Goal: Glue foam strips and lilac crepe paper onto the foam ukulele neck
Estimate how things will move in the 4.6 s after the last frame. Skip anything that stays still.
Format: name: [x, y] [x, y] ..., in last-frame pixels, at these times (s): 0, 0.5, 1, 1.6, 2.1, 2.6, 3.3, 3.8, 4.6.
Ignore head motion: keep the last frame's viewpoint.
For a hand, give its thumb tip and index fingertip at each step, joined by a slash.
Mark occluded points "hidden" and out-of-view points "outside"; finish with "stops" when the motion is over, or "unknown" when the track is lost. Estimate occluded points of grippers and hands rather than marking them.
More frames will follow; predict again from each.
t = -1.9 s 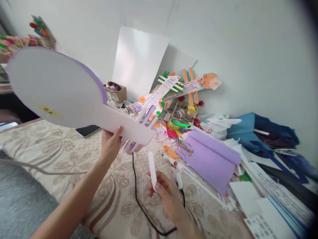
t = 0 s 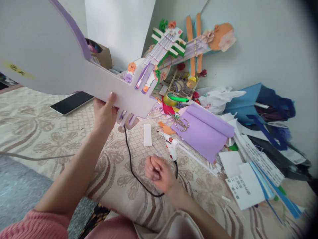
white foam ukulele with lilac edging: [67, 64] [63, 60] [62, 61] [75, 70] [58, 61] [57, 57] [71, 65] [71, 57] [73, 61]
short white foam strip: [148, 135] [148, 135] [148, 135] [148, 135] [148, 135] [145, 135] [138, 150] stops
right hand: [154, 155]/[159, 171] [145, 161]/[142, 169] [147, 159]/[139, 163] [144, 173]/[136, 166] [155, 163]/[149, 159] [146, 151]/[141, 146] [148, 161]/[143, 150] [160, 154]/[143, 155] [164, 152]/[149, 150]

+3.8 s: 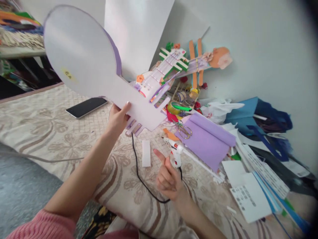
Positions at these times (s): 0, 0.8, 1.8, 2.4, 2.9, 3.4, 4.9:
white foam ukulele with lilac edging: [99, 72] [100, 75] [101, 75] [101, 74] [103, 75] [104, 75] [119, 80]
left hand: [131, 103]/[127, 100] [132, 104]/[128, 101] [133, 104]/[128, 101] [133, 103]/[128, 99] [133, 103]/[127, 99] [133, 103]/[128, 98] [130, 107]/[134, 104]
right hand: [167, 158]/[150, 159] [169, 158]/[155, 155] [166, 160]/[156, 155] [157, 170]/[158, 187] [157, 166]/[148, 172] [155, 168]/[155, 185] [186, 138]/[189, 123]

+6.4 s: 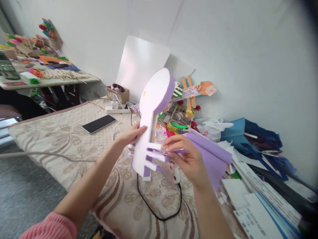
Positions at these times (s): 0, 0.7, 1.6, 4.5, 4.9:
white foam ukulele with lilac edging: [151, 114] [153, 117] [152, 115] [156, 123] [150, 129]
left hand: [148, 127]/[150, 123] [150, 129]/[152, 127] [149, 128]/[153, 126] [144, 149]/[145, 135] [133, 134]/[134, 126]
right hand: [167, 152]/[167, 154] [165, 149]/[164, 150] [164, 167]/[165, 158] [154, 133]/[150, 126] [151, 138]/[146, 134]

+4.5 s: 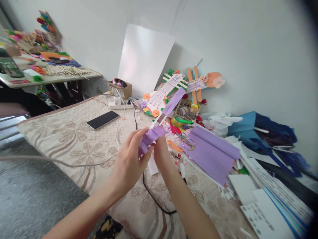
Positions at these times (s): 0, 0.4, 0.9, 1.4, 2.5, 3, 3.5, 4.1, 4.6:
white foam ukulele with lilac edging: [161, 118] [155, 125] [158, 129] [157, 129] [154, 129] [153, 129] [153, 128] stops
short white foam strip: [153, 165] [153, 165] [153, 165] [151, 161] [149, 162] [149, 167] [147, 161] [151, 136] [146, 131]
left hand: [149, 146]/[151, 131] [137, 130]/[139, 121] [140, 127]/[142, 118] [141, 127]/[141, 117] [137, 125]/[139, 115] stops
right hand: [159, 129]/[154, 121] [156, 133]/[150, 130] [154, 148]/[148, 144] [151, 168]/[153, 156] [152, 162]/[149, 154] [153, 163]/[141, 159] [154, 160]/[152, 159] [155, 144]/[151, 133] [150, 141]/[145, 127]

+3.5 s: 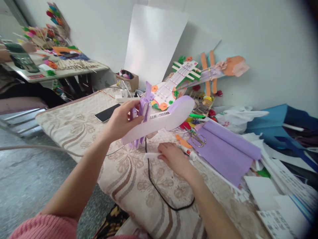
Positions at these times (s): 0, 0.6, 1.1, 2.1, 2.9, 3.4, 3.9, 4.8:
short white foam strip: [153, 155] [158, 130] [153, 124] [151, 125] stops
right hand: [160, 155]/[159, 154] [162, 139]/[158, 127] [157, 135]/[151, 121] [156, 131]/[147, 118] stops

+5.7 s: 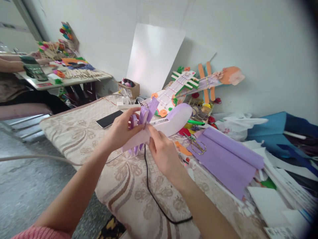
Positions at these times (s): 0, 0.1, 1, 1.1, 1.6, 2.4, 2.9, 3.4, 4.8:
right hand: [153, 139]/[146, 126] [153, 139]/[146, 125] [146, 147]/[148, 126] [146, 147]/[148, 126] [144, 145]/[147, 141] [151, 142]/[151, 132] [143, 146]/[147, 141] [149, 141]/[147, 132] [153, 138]/[148, 123]

